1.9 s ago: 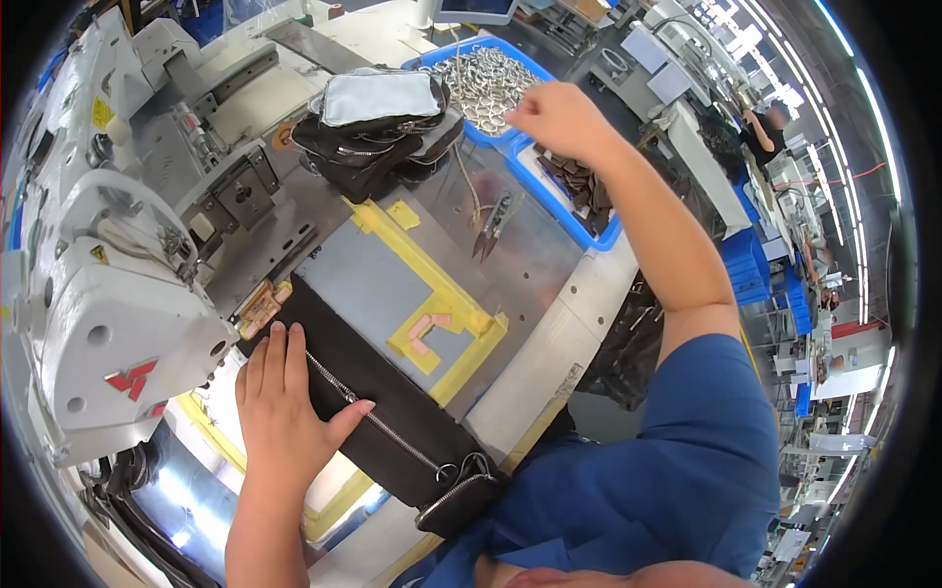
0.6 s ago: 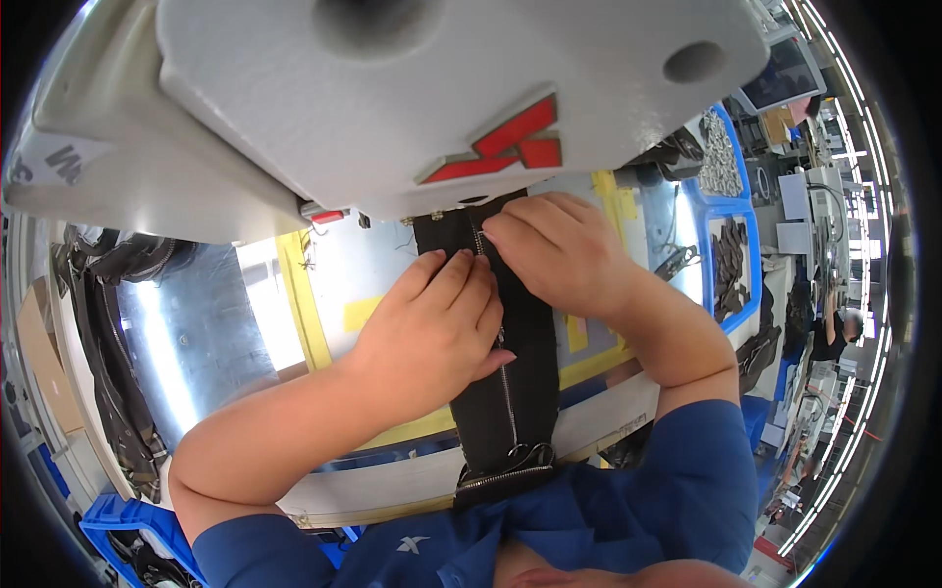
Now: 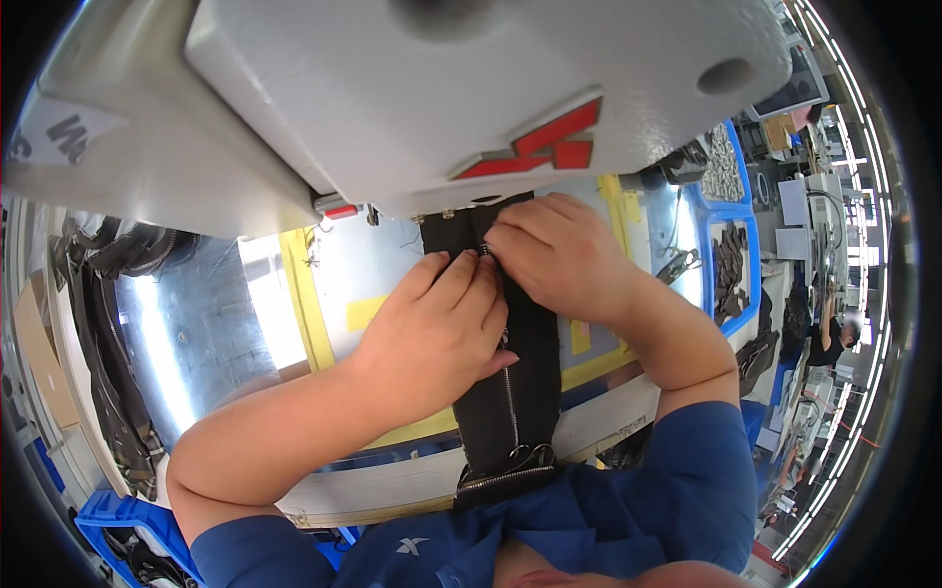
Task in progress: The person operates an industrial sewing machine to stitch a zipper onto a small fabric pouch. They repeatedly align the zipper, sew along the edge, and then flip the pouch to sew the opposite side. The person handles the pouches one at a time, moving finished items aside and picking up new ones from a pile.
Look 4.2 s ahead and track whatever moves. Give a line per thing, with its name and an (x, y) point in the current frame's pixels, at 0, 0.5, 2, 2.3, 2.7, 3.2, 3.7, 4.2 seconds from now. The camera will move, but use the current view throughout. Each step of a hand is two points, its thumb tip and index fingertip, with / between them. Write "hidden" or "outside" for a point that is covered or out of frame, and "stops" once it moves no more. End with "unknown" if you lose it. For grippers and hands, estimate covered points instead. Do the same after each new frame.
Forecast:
black zippered fabric panel: (508, 353) (505, 349) (473, 359) (464, 362) (472, 359) (469, 357) (487, 349) (492, 346)
small dark leather tab: (483, 229) (480, 230) (451, 224) (435, 223) (449, 225) (466, 227) (482, 229) (482, 229)
left hand: (498, 357)/(487, 297) (498, 358)/(491, 275) (466, 329)/(434, 233) (461, 332)/(423, 238) (464, 331)/(429, 237) (447, 327)/(428, 237) (462, 337)/(446, 242) (468, 326)/(456, 246)
right hand: (510, 257)/(498, 238) (499, 247)/(487, 227) (478, 259)/(471, 237) (468, 266)/(455, 237) (475, 269)/(461, 232) (463, 277)/(450, 237) (636, 194)/(634, 181) (699, 154)/(698, 145)

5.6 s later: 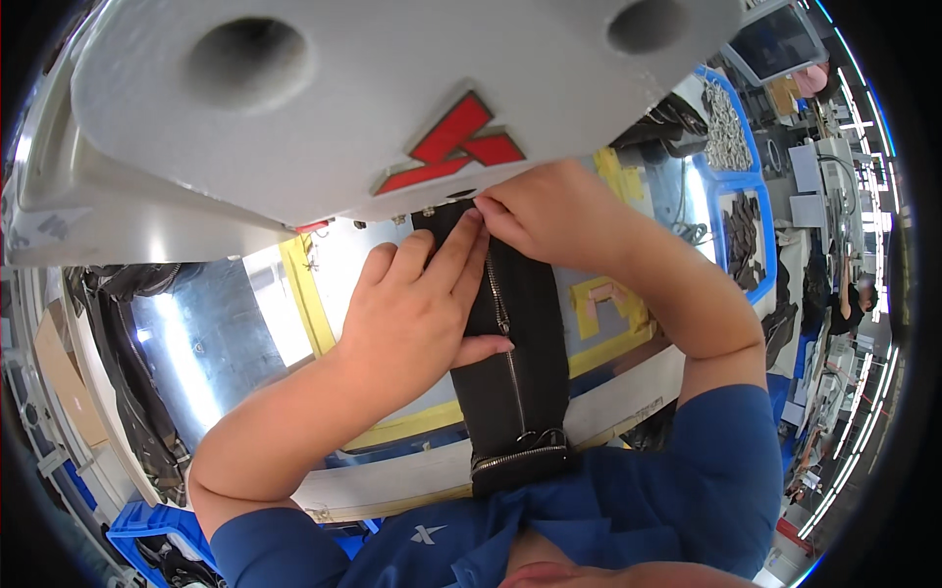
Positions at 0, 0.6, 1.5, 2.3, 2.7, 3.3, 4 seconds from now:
black zippered fabric panel: (508, 341) (509, 338) (504, 333) (470, 345) (476, 344) (473, 347) (479, 360)
left hand: (490, 347)/(475, 237) (487, 339)/(473, 229) (472, 326)/(468, 225) (448, 292)/(417, 220) (455, 296)/(426, 224) (472, 318)/(427, 216) (465, 372)/(416, 223)
right hand: (487, 211)/(494, 200) (515, 234)/(490, 201) (502, 231)/(492, 214) (458, 224)/(453, 209) (467, 226)/(460, 212) (456, 272)/(454, 206) (454, 339)/(455, 209)

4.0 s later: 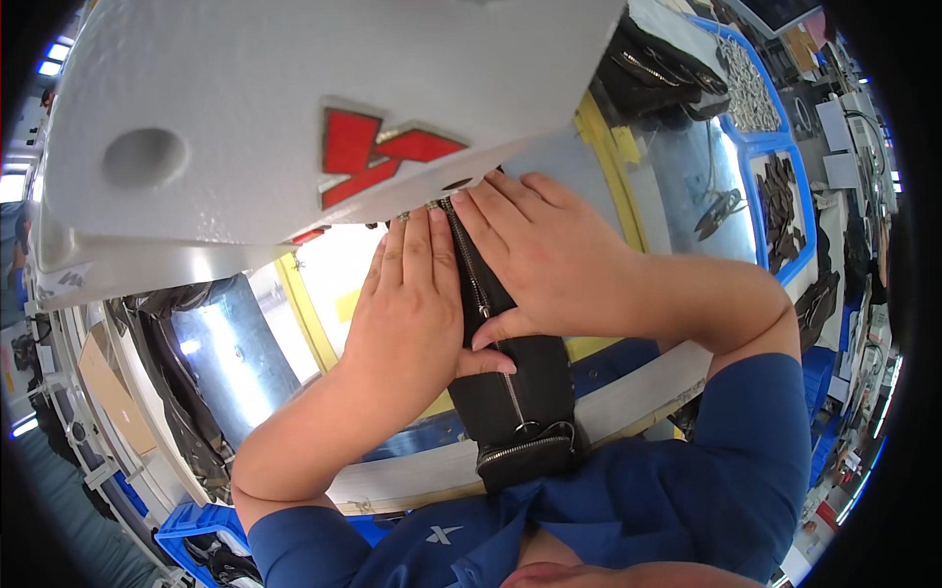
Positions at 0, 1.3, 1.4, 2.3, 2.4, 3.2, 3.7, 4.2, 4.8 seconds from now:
black zippered fabric panel: (508, 348) (508, 341) (509, 339) (510, 339) (508, 338) (508, 334) (480, 301) (509, 380) (509, 380)
small pouch with pale lining: (677, 37) (677, 37) (677, 37) (677, 37) (677, 37) (677, 37) (677, 37) (669, 30) (498, 402)
left hand: (498, 361)/(433, 215) (490, 345)/(432, 202) (489, 345)/(433, 201) (496, 347)/(427, 197) (501, 346)/(427, 197) (504, 348)/(431, 206) (462, 350)/(421, 198) (472, 297)/(435, 227) (432, 363)/(443, 230)
right hand: (483, 328)/(471, 198) (489, 303)/(469, 186) (490, 301)/(471, 185) (480, 306)/(467, 189) (482, 304)/(467, 188) (486, 292)/(468, 189) (523, 366)/(528, 353) (717, 73)/(709, 59) (569, 383)/(567, 378)

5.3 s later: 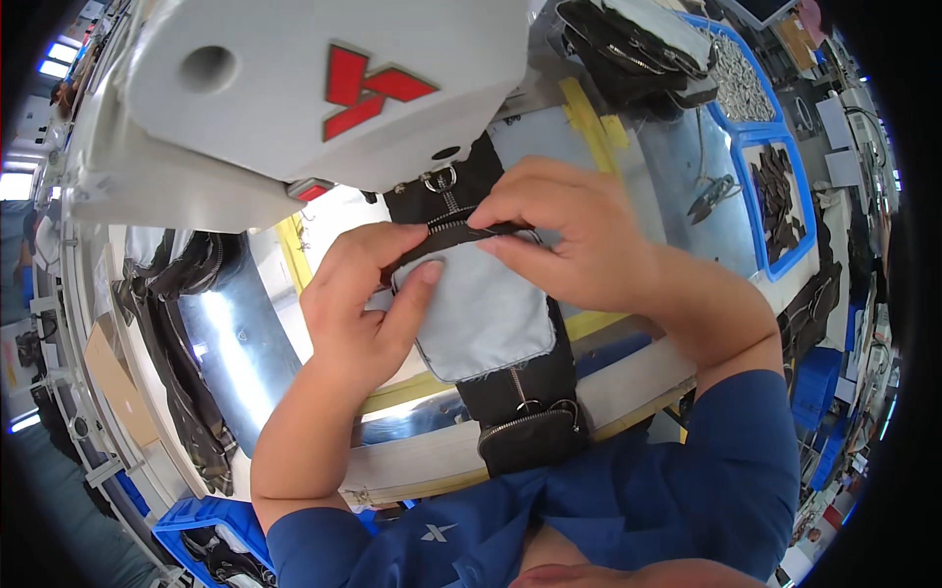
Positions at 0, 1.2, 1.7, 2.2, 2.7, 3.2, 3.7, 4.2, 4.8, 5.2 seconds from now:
black zippered fabric panel: (512, 385) (512, 385) (512, 385) (512, 385) (512, 385) (512, 385) (512, 385) (512, 385) (512, 385) (512, 349)
small pouch with pale lining: (478, 301) (461, 249) (444, 251) (436, 249) (456, 246) (465, 242) (464, 237) (470, 234) (475, 236) (494, 232)
left hand: (430, 265)/(418, 233) (395, 188)/(380, 168) (382, 192)/(367, 174) (389, 182)/(373, 161) (396, 188)/(385, 165) (400, 196)/(392, 173) (400, 193)/(390, 172) (399, 193)/(390, 169) (442, 317)/(402, 253) (475, 306)/(475, 220)
right hand: (494, 246)/(479, 220) (455, 160)/(477, 158) (454, 162)/(462, 159) (443, 157)/(464, 150) (455, 156)/(470, 146) (469, 155)/(487, 150) (470, 153)/(490, 150) (471, 153)/(490, 150) (477, 148)/(489, 147) (479, 145)/(494, 142)

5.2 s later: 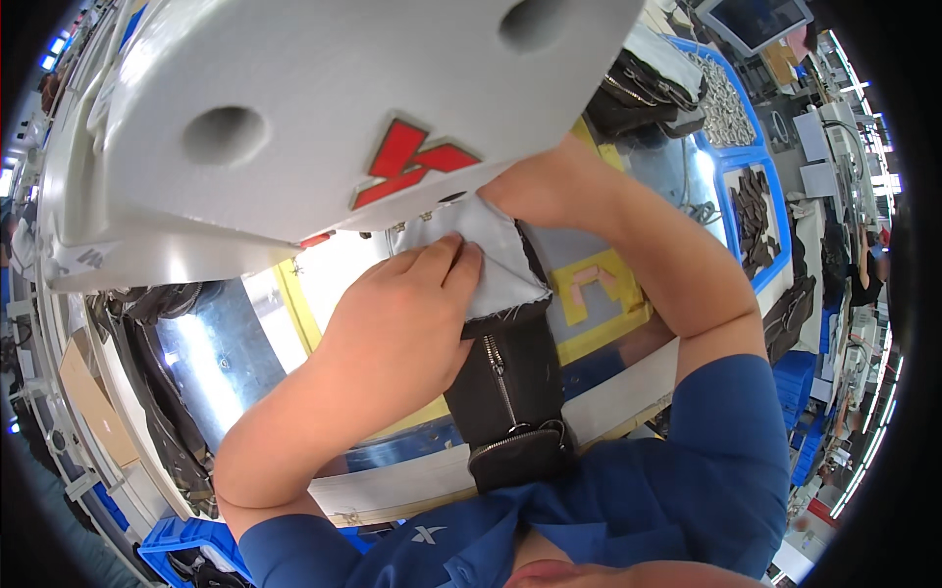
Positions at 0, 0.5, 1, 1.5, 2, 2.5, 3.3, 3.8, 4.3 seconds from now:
black zippered fabric panel: (502, 375) (486, 384) (486, 383) (491, 382) (496, 377) (504, 376) (529, 425) (840, 454) hidden
small pouch with pale lining: (486, 262) (460, 262) (459, 258) (455, 260) (461, 258) (464, 258) (532, 252) hidden hidden
left hand: (466, 334)/(468, 251) (457, 338)/(439, 285) (448, 336)/(437, 275) (449, 342)/(437, 271) (458, 344)/(450, 269) (456, 354)/(464, 314) (451, 290)/(447, 271) (448, 262)/(446, 239) (450, 250)/(449, 230)
right hand: (471, 172)/(484, 168) (457, 179)/(445, 168) (466, 174)/(457, 163) (462, 175)/(457, 163) (469, 171)/(475, 170) (481, 171)/(482, 171) (557, 252)/(542, 211) unknown

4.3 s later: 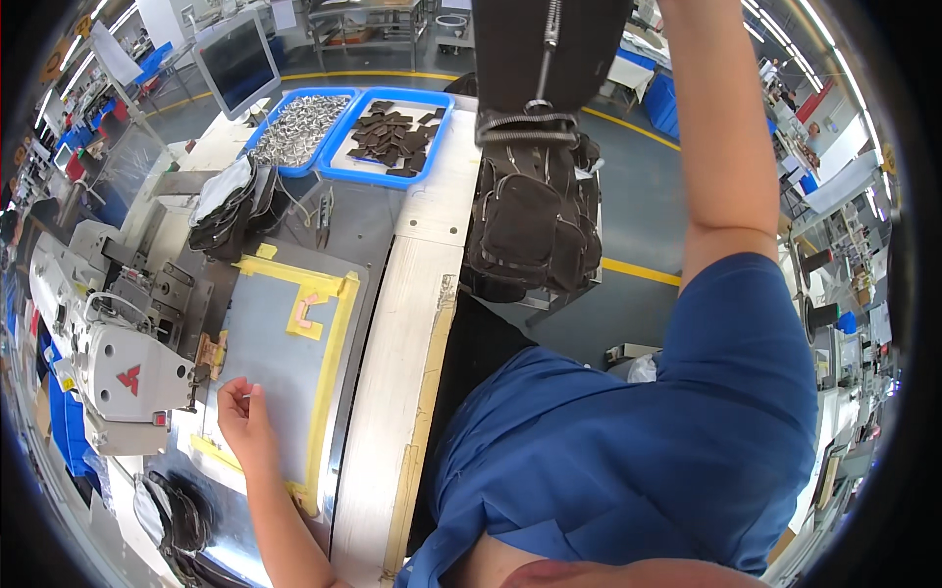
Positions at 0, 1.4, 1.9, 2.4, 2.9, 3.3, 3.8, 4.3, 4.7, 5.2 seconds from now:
black zippered panel with plaid ends: hidden outside (181, 559) (220, 424) (228, 426) (259, 425) (267, 434) (261, 427) (258, 425) (269, 411)
left hand: (254, 387)/(246, 380) outside outside/(210, 581) (218, 451)/(218, 421) (210, 437)/(198, 419) (250, 423)/(236, 407) (245, 419)/(218, 408) (256, 419)/(233, 410) (254, 421)/(228, 409) (300, 419)/(280, 410)

